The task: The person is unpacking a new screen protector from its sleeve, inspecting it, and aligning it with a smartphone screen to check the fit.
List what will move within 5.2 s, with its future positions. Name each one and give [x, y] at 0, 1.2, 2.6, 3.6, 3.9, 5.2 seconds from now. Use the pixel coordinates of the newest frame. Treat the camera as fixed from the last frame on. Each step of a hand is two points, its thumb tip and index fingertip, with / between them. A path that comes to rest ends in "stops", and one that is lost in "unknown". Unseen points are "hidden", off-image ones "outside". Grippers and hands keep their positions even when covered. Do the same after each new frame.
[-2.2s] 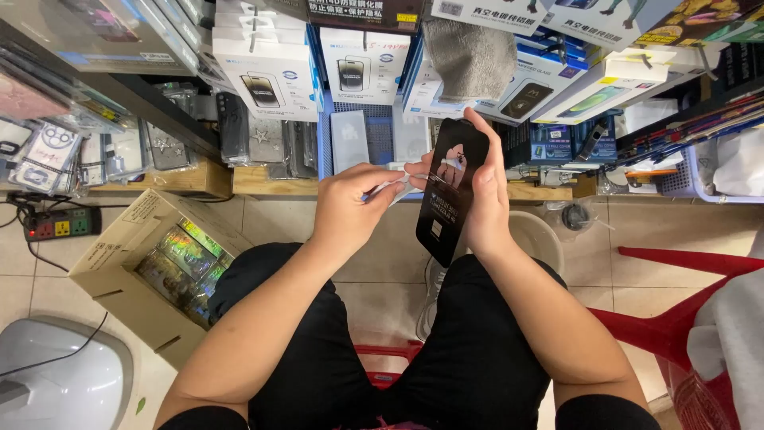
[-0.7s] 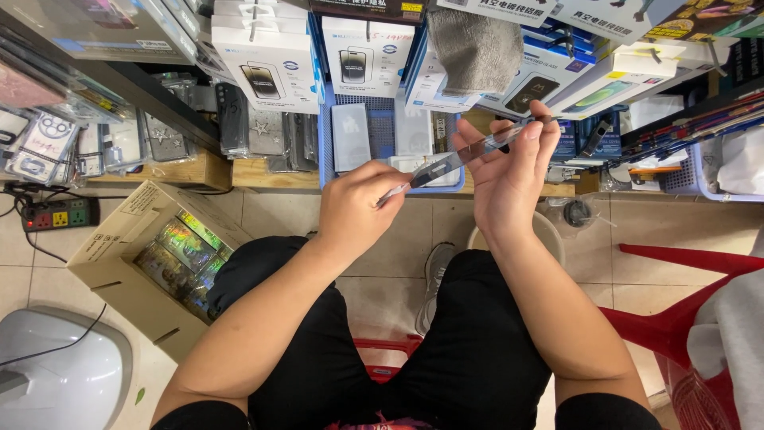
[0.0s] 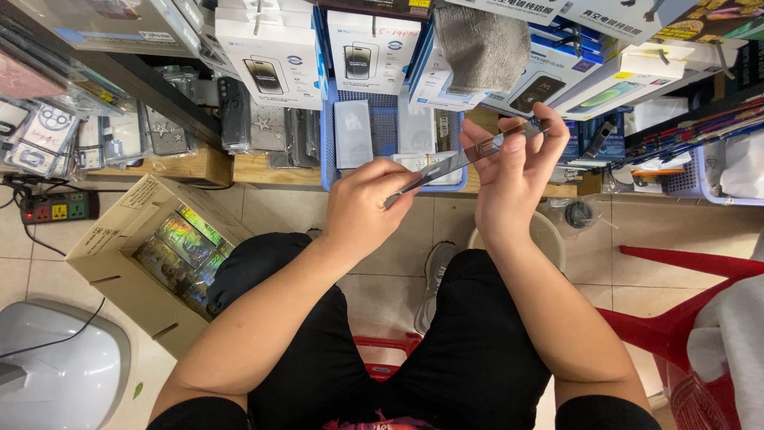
white translucent sleeve: hidden hidden [492, 260] hidden outside [376, 218]
left hand: [408, 183]/[421, 180] [419, 183]/[429, 172] [414, 187]/[407, 174] [372, 152]/[365, 170] [406, 201]/[387, 215] [293, 166]/[277, 150]
right hand: [517, 136]/[536, 111] [510, 137]/[538, 110] [421, 180]/[419, 160] [379, 245]/[379, 252] [431, 175]/[423, 197] [390, 205]/[390, 210]

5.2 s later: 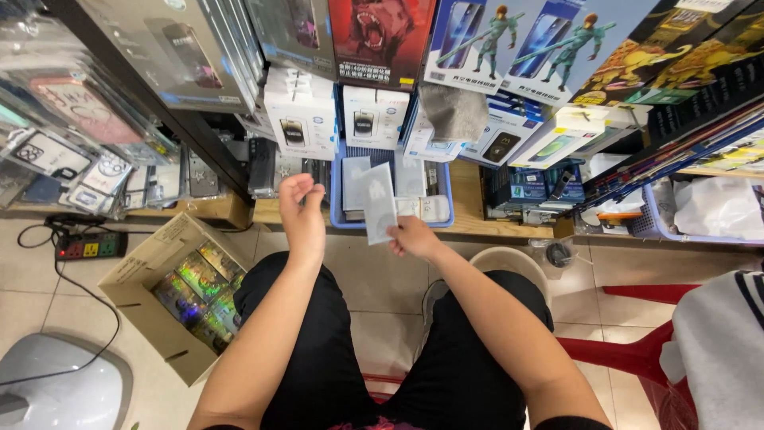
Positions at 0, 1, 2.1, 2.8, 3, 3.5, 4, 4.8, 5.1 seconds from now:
white translucent sleeve: [378, 203] [343, 127] [359, 140] stops
white translucent sleeve: [409, 174] [409, 174] [412, 170] [399, 156] [423, 139] [378, 165] [387, 188] [382, 188] [406, 207]
black glass screen protector: hidden hidden hidden hidden hidden hidden hidden [384, 134] [421, 162]
left hand: [317, 187]/[306, 176] [410, 275]/[401, 261] [450, 267]/[459, 238] [484, 243]/[479, 229] [411, 179]/[414, 173] [358, 133]/[401, 135] [373, 152]/[413, 156] [384, 153]/[409, 163] [412, 176]/[436, 192]
right hand: [388, 229]/[389, 235] [364, 196]/[369, 195] [413, 171]/[420, 177] [413, 179]/[407, 185] [424, 167]/[418, 171] [389, 195]/[380, 204] [386, 257]/[386, 259] [391, 225]/[387, 227] [457, 172]/[410, 150]

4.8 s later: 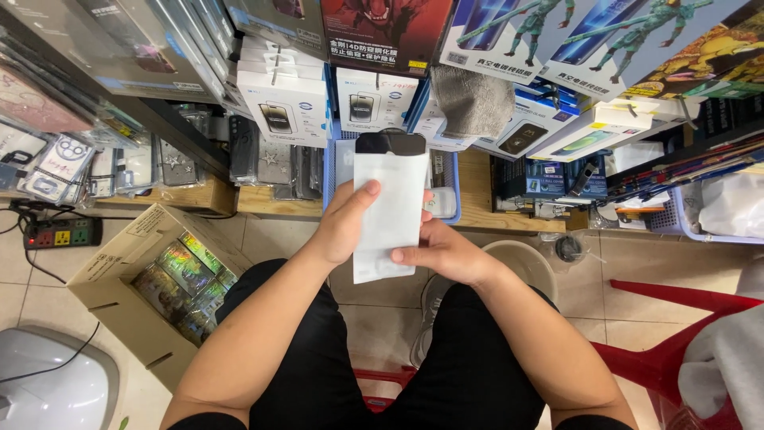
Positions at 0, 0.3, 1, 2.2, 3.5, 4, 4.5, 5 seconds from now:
white translucent sleeve: [387, 216] [418, 257] [433, 293] [422, 288] [371, 229] [352, 216] [388, 247] [379, 238]
black glass screen protector: [390, 145] [438, 188] [468, 208] [455, 217] [386, 226] [364, 206] [398, 244] [389, 231]
left hand: [391, 183]/[423, 193] [428, 214]/[458, 232] [437, 258]/[484, 255] [418, 217]/[471, 233] [361, 175]/[408, 172] [325, 158]/[391, 162] [373, 199]/[422, 203] [358, 185]/[412, 188]
right hand: [395, 254]/[390, 253] [485, 205]/[422, 162] [523, 164]/[464, 150] [524, 153]/[465, 143] [404, 264]/[379, 206] [386, 331]/[345, 281] [429, 234]/[398, 185] [419, 258]/[396, 192]

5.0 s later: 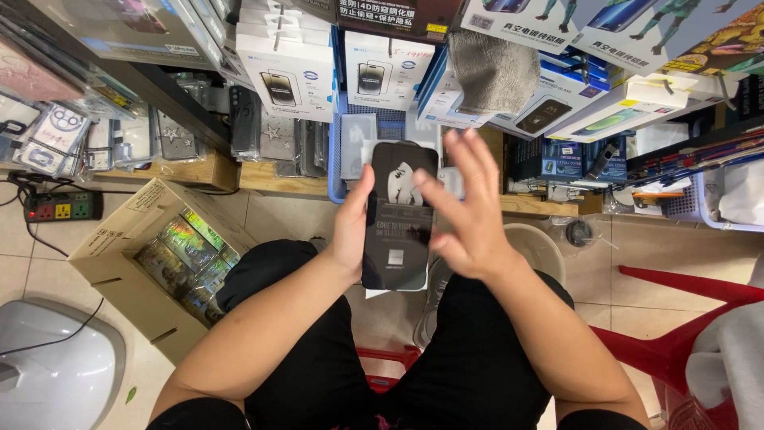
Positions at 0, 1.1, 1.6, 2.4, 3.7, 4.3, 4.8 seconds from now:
white translucent sleeve: [389, 223] [391, 228] [382, 220] [398, 240] [394, 224] [341, 184] [362, 198]
black glass screen protector: [400, 216] [403, 220] [384, 199] [418, 240] [400, 207] [345, 165] [369, 178]
left hand: [368, 166]/[427, 171] [384, 176]/[435, 181] [343, 144]/[414, 151] [403, 204]/[448, 210] [369, 155]/[417, 157] [304, 124]/[355, 110] [313, 129]/[369, 114]
right hand: [434, 249]/[411, 175] [441, 237]/[423, 161] [386, 310]/[347, 259] [433, 242]/[415, 169] [444, 216]/[431, 151] [426, 289]/[391, 223] [403, 314]/[380, 257]

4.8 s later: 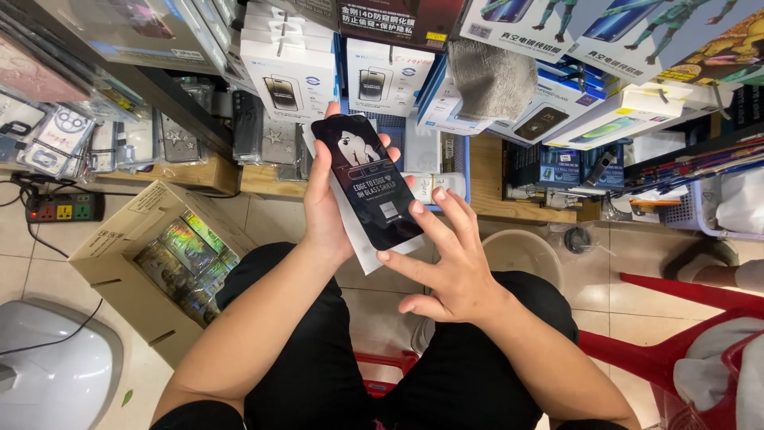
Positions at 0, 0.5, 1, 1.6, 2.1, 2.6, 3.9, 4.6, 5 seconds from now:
white translucent sleeve: [361, 201] [356, 203] [364, 205] [372, 217] [376, 217] [379, 218] [390, 201] [392, 209] [392, 209]
black glass screen protector: [368, 182] [358, 181] [364, 183] [392, 202] [393, 208] [397, 208] [476, 214] [482, 217] [482, 214]
left hand: [314, 133]/[369, 120] [298, 136]/[341, 105] [308, 140]/[347, 117] [378, 156]/[375, 130] [392, 169]/[389, 137] [400, 174]/[393, 140] [400, 191]/[391, 136] [396, 187]/[401, 145] [396, 186]/[402, 146]
right hand: [400, 316]/[378, 259] [431, 304]/[410, 237] [430, 306]/[412, 237] [421, 335]/[390, 274] [429, 349]/[392, 293] [435, 339]/[396, 282] [516, 197]/[478, 148] [543, 192]/[497, 194] [540, 177]/[479, 172]

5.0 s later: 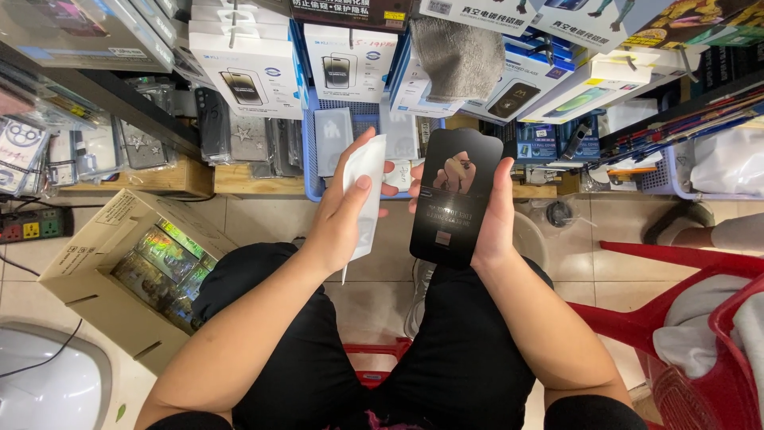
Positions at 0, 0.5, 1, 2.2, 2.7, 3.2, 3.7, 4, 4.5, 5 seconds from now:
white translucent sleeve: [363, 201] [371, 202] [383, 208] [390, 204] [387, 203] [385, 207] [394, 203] [381, 229] [393, 231] [397, 231]
black glass screen protector: [455, 198] [453, 199] [459, 204] [488, 169] [466, 171] [466, 170] [432, 178] [400, 181] hidden hidden
left hand: [363, 177]/[368, 134] [358, 165]/[380, 155] [383, 174]/[378, 188] [388, 192]/[394, 190] [391, 198]/[400, 196] [393, 200]/[405, 196] [403, 199]/[412, 194] [379, 183]/[383, 201] [409, 197]/[409, 182] [412, 205]/[408, 200]
right hand: [509, 156]/[449, 155] [503, 149]/[442, 151] [520, 162]/[459, 168] [563, 155]/[538, 120] [545, 149]/[524, 129] [524, 150]/[520, 133] [463, 172]/[463, 138] [400, 205]/[402, 164] [410, 207]/[415, 177] [412, 200]/[413, 182]

